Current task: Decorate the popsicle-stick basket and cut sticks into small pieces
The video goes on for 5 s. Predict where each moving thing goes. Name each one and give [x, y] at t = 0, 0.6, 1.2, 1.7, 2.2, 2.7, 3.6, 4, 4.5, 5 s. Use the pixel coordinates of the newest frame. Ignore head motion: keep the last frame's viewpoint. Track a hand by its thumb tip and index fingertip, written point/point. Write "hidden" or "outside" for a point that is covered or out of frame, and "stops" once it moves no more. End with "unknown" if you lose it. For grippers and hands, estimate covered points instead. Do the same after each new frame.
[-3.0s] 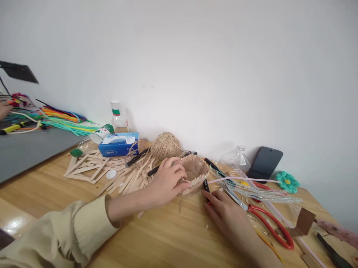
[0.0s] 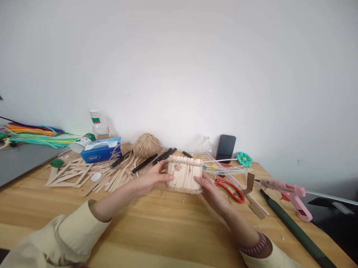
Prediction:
popsicle-stick basket: [185, 174] [180, 184] [176, 184] [176, 186] [176, 186] [167, 164] [173, 160] [175, 163] stops
red and yellow scissors: [218, 182] [218, 182] [218, 182] [218, 182] [218, 182] [218, 182] [218, 182] [218, 182] [218, 182] [216, 191]
left hand: [175, 176]/[176, 162] [168, 194]/[171, 166] [164, 198]/[168, 167] [164, 208]/[169, 167] [166, 203]/[169, 169] [157, 173]/[162, 161] [171, 170]/[165, 154] [171, 177]/[166, 153] [163, 173]/[162, 151] [180, 186]/[189, 186]
right hand: [195, 175]/[188, 162] [186, 193]/[185, 171] [181, 203]/[183, 174] [180, 208]/[182, 173] [183, 198]/[183, 172] [200, 173]/[195, 169] [191, 193]/[185, 195] [185, 200]/[184, 206] [217, 185]/[218, 185] [234, 209]/[230, 200]

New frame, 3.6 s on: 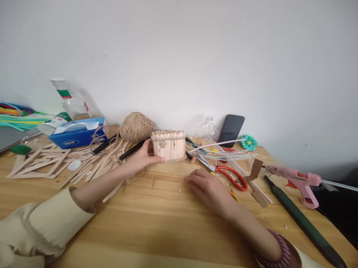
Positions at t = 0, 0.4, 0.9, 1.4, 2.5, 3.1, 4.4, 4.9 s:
red and yellow scissors: [216, 170] [216, 170] [216, 170] [217, 179] [294, 183] [282, 180] [276, 179] [277, 178]
left hand: [166, 158]/[160, 138] [167, 164]/[161, 136] [157, 160]/[155, 134] [177, 178]/[188, 179] [203, 173]/[208, 175] [217, 170]/[216, 175] [219, 175]/[221, 180] [206, 173]/[215, 171]
right hand: [190, 183]/[183, 185] [182, 190]/[181, 196] [220, 173]/[221, 173] [237, 198]/[233, 188] [257, 190]/[262, 187] [253, 189]/[258, 186] [251, 189]/[254, 186] [250, 186]/[254, 184]

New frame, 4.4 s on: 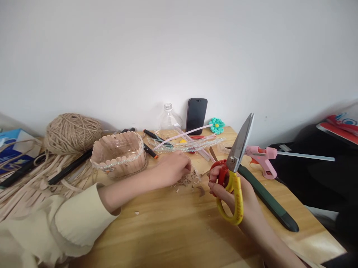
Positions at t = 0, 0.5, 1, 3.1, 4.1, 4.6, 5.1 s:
red and yellow scissors: [232, 165] [231, 164] [242, 162] [158, 162] [158, 162] [158, 162] [164, 163]
left hand: [185, 169]/[188, 172] [170, 169]/[180, 164] [177, 177]/[185, 179] [21, 256]/[50, 241] [71, 194]/[71, 195] [58, 193]/[63, 194] [61, 185]/[72, 183]
right hand: [208, 182]/[213, 177] [207, 178]/[213, 175] [210, 174]/[217, 170] unknown

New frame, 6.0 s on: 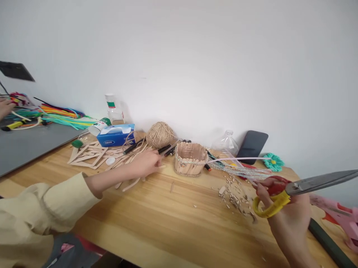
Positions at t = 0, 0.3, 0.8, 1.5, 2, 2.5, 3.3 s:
red and yellow scissors: [288, 190] [318, 204] [308, 208] [315, 212] [296, 210] [239, 213] [223, 214]
wooden popsicle stick: [161, 167] [160, 146] [189, 190] [186, 185] hidden hidden hidden
small wooden stick piece: hidden hidden hidden hidden [226, 182] [211, 183] [200, 187]
left hand: [160, 166]/[159, 169] [161, 138]/[158, 139] [187, 188]/[189, 192] [226, 193]/[220, 192] [227, 186]/[225, 186] [213, 188]/[211, 188] [204, 193]/[204, 192]
right hand: [253, 182]/[269, 185] [272, 187]/[293, 196] [284, 205]/[266, 210] [274, 210]/[265, 221] [260, 212]/[255, 216] [219, 223]/[223, 225] [209, 227]/[222, 230]

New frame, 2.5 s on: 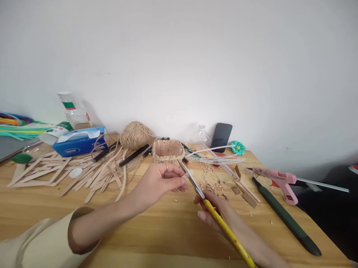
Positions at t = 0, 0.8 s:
red and yellow scissors: [204, 198] [197, 203]
small wooden stick piece: [185, 176] [175, 181]
left hand: [186, 180]/[186, 180] [179, 186]/[179, 185]
right hand: [194, 210]/[198, 211] [187, 216]/[198, 215]

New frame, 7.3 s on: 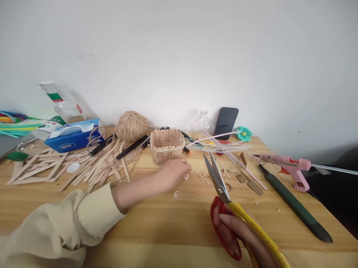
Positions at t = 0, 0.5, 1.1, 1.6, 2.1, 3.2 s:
red and yellow scissors: [225, 199] [223, 200] [223, 201] [220, 202] hidden [204, 202]
small wooden stick piece: [176, 194] [176, 194] [176, 194] [175, 195] [181, 181] [178, 173]
left hand: [185, 174]/[190, 177] [184, 173]/[186, 176] [176, 184]/[181, 188] [174, 195]/[178, 193] [181, 183]/[180, 183] [181, 175]/[169, 174]
right hand: [215, 207]/[221, 233] [213, 207]/[227, 241] [212, 208]/[227, 242] [210, 208]/[223, 242] unknown

